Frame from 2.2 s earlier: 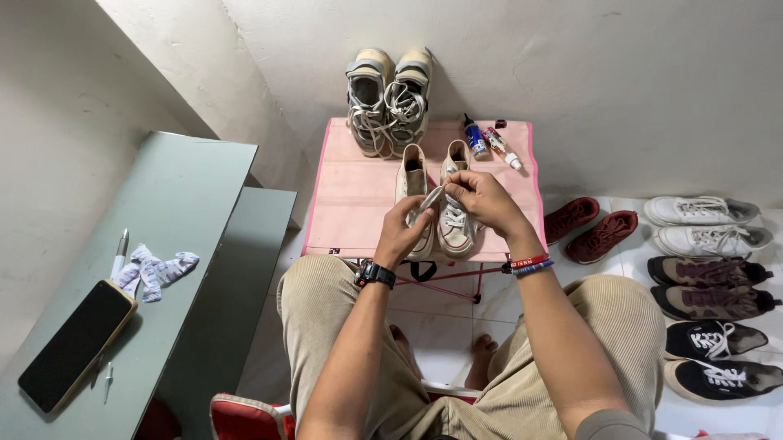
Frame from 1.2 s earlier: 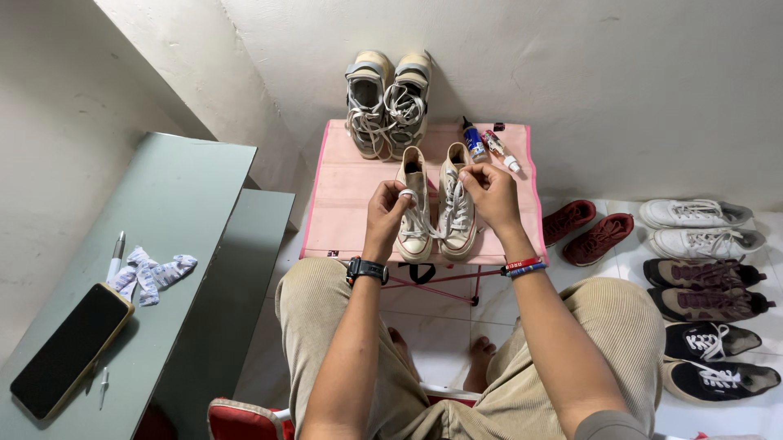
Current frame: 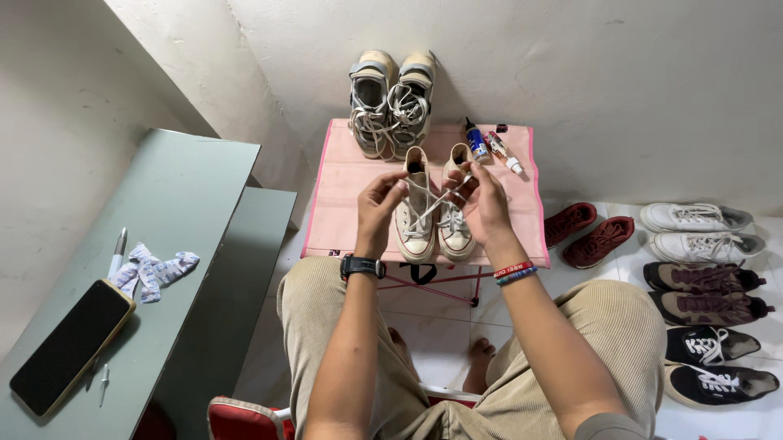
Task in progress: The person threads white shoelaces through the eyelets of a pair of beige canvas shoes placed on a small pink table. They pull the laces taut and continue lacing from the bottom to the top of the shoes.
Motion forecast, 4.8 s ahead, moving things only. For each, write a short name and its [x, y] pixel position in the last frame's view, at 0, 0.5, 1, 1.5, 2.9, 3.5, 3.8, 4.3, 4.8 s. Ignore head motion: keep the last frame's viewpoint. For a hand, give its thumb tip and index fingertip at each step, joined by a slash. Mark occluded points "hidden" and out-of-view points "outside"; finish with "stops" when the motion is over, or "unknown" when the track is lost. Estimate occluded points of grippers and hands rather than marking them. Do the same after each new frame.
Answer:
white shoelace: [426, 210] [422, 225] [422, 229] [419, 228] [417, 227] [427, 221] [429, 214] stops
left hand: [405, 182]/[406, 169] [303, 176]/[301, 172] [357, 175]/[352, 164] [403, 230]/[404, 221] [397, 223]/[402, 218] [433, 223]/[428, 217] [435, 212]/[437, 211] [442, 214]/[438, 195] [425, 197]/[430, 196]
right hand: [474, 165]/[463, 164] [562, 134]/[549, 132] [523, 147]/[506, 148] [437, 219]/[439, 218] [438, 216]/[441, 219] [439, 191]/[435, 196] [437, 188]/[432, 192] [441, 175]/[429, 184] [491, 154]/[473, 153]

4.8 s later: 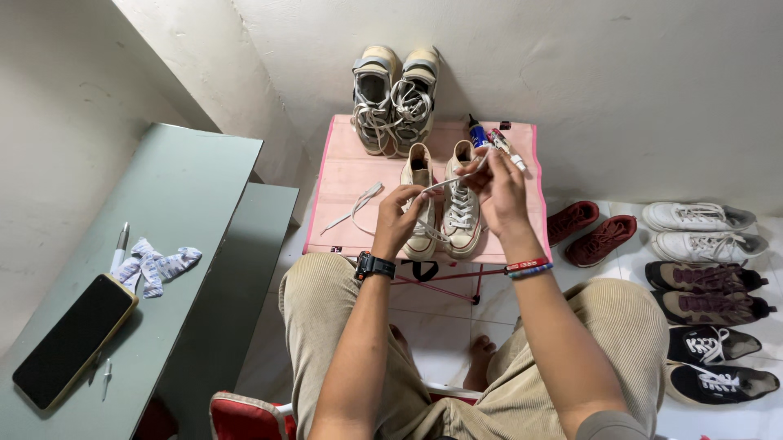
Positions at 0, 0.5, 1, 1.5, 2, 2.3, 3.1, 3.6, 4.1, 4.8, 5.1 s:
white shoelace: [434, 205] [429, 230] [429, 231] [432, 233] [433, 233] [426, 228] [419, 219] [409, 213] [410, 222] [409, 221] [412, 213]
left hand: [428, 194]/[433, 193] [421, 208]/[422, 200] [419, 215]/[420, 213] [426, 221]/[428, 217] [425, 220]/[424, 220] [416, 208]/[413, 208] [417, 202]/[421, 205] [333, 176]/[338, 186] [376, 181]/[377, 170] [375, 219]/[371, 217] [406, 198]/[406, 199]
right hand: [496, 151]/[477, 150] [478, 175]/[472, 187] [441, 221]/[438, 211] [436, 216]/[435, 215] [437, 208]/[431, 204] [448, 216]/[426, 206] [448, 214]/[425, 205] [450, 216]/[423, 206] [439, 214]/[423, 206] [426, 214]/[424, 210] [420, 221]/[414, 207]

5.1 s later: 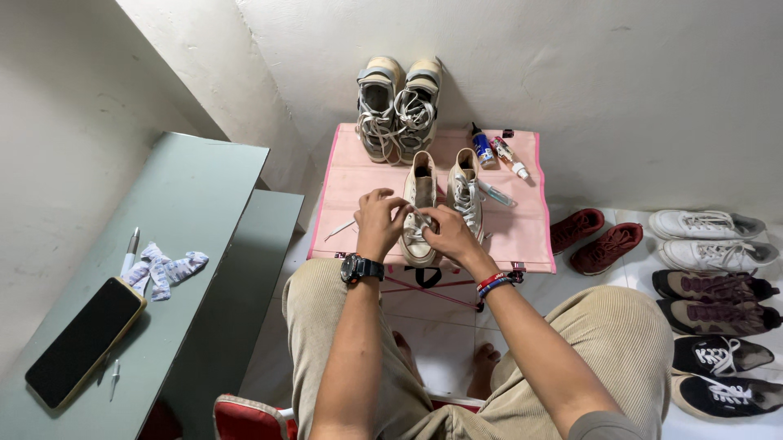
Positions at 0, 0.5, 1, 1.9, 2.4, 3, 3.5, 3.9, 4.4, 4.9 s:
white shoelace: [416, 221] [425, 228] [427, 227] [429, 225] [429, 218] [438, 206] [440, 211] [439, 209] [430, 216] [429, 218]
left hand: [410, 206]/[410, 207] [404, 218]/[401, 215] [402, 237]/[400, 236] [436, 215]/[443, 209] [422, 209]/[428, 202] [412, 207]/[421, 199] [425, 222]/[417, 196] [445, 208]/[443, 191] [401, 205]/[407, 204] [401, 225]/[402, 224]
right hand: [423, 229]/[418, 215] [489, 170]/[490, 179] [494, 188]/[508, 205] [427, 223]/[424, 213] [437, 213]/[437, 207] [487, 175]/[481, 172] [492, 166]/[489, 167] [443, 194]/[444, 197] [450, 190]/[461, 211] [461, 179]/[474, 205]

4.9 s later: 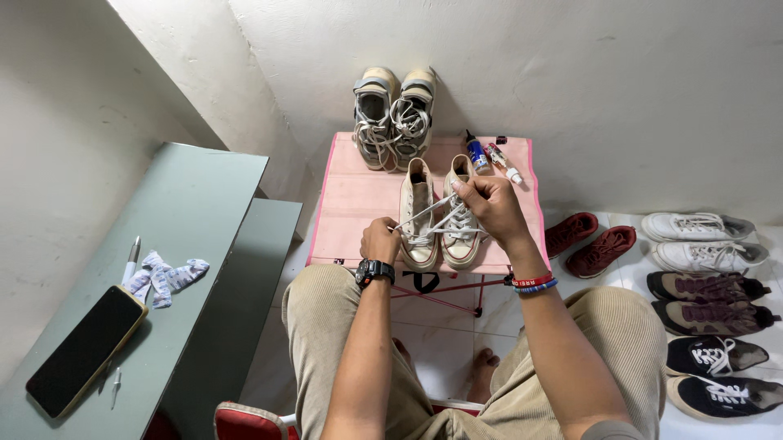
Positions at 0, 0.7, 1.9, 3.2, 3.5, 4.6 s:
white shoelace: [425, 222] [425, 221] [434, 227] [408, 229] [417, 228] [410, 224]
left hand: [398, 230]/[399, 229] [398, 223]/[400, 221] [421, 206]/[430, 199] [378, 193]/[367, 180] [386, 202]/[377, 199] [336, 184]/[345, 179]
right hand: [454, 183]/[467, 208] [457, 180]/[468, 204] [460, 175]/[455, 200] [413, 235]/[410, 235] [415, 210]/[413, 215] [416, 225]/[418, 231]

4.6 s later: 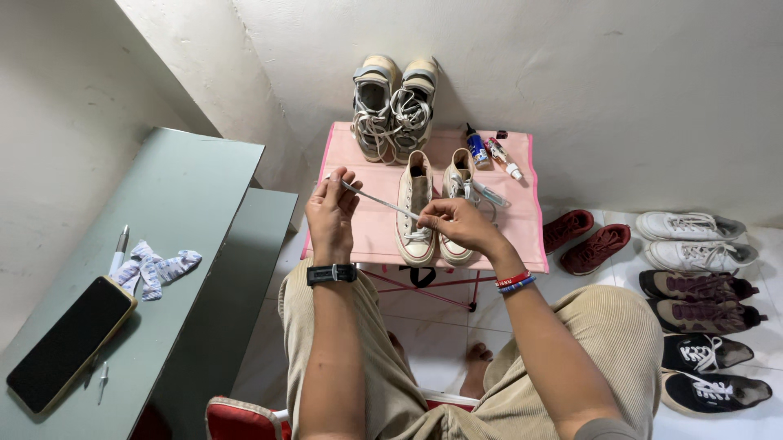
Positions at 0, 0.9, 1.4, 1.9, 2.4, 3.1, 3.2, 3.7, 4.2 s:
white shoelace: [410, 218] [410, 226] [413, 231] [415, 234] stops
left hand: [335, 174]/[343, 169] [317, 165]/[302, 178] [350, 174]/[347, 169] [388, 209]/[390, 205] [387, 220]/[390, 206] [388, 216]/[390, 218] [390, 220]/[390, 222] [387, 218]/[390, 222] [384, 218]/[382, 218]
right hand: [416, 219]/[417, 225] [437, 243]/[438, 242] [444, 237]/[440, 235] [432, 231]/[431, 232] [431, 234]/[431, 234] [430, 237]/[429, 237] stops

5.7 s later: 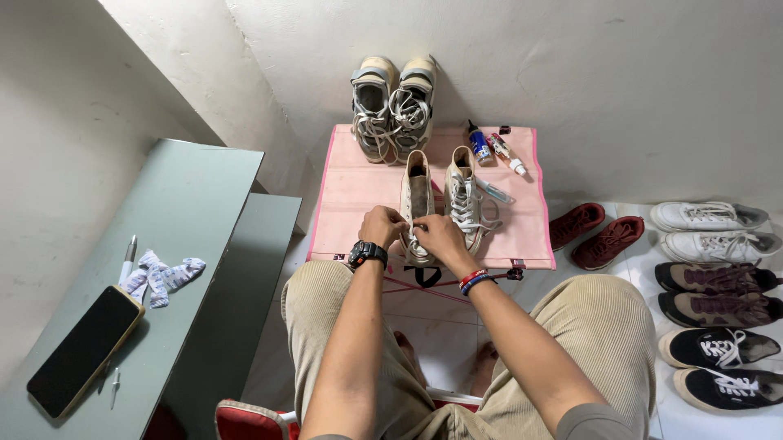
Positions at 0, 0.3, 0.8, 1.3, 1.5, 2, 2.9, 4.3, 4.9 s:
white shoelace: [414, 235] [413, 233] [413, 233] [427, 232] [430, 220] [442, 221] [422, 227] [414, 230] [421, 228]
right hand: [414, 231]/[410, 226] [415, 228]/[412, 227] [417, 229]/[410, 225] [442, 213]/[441, 215] [479, 192]/[474, 189] [653, 186]/[637, 182] [427, 226]/[424, 222] [419, 221]/[416, 220] [431, 221]/[436, 228]

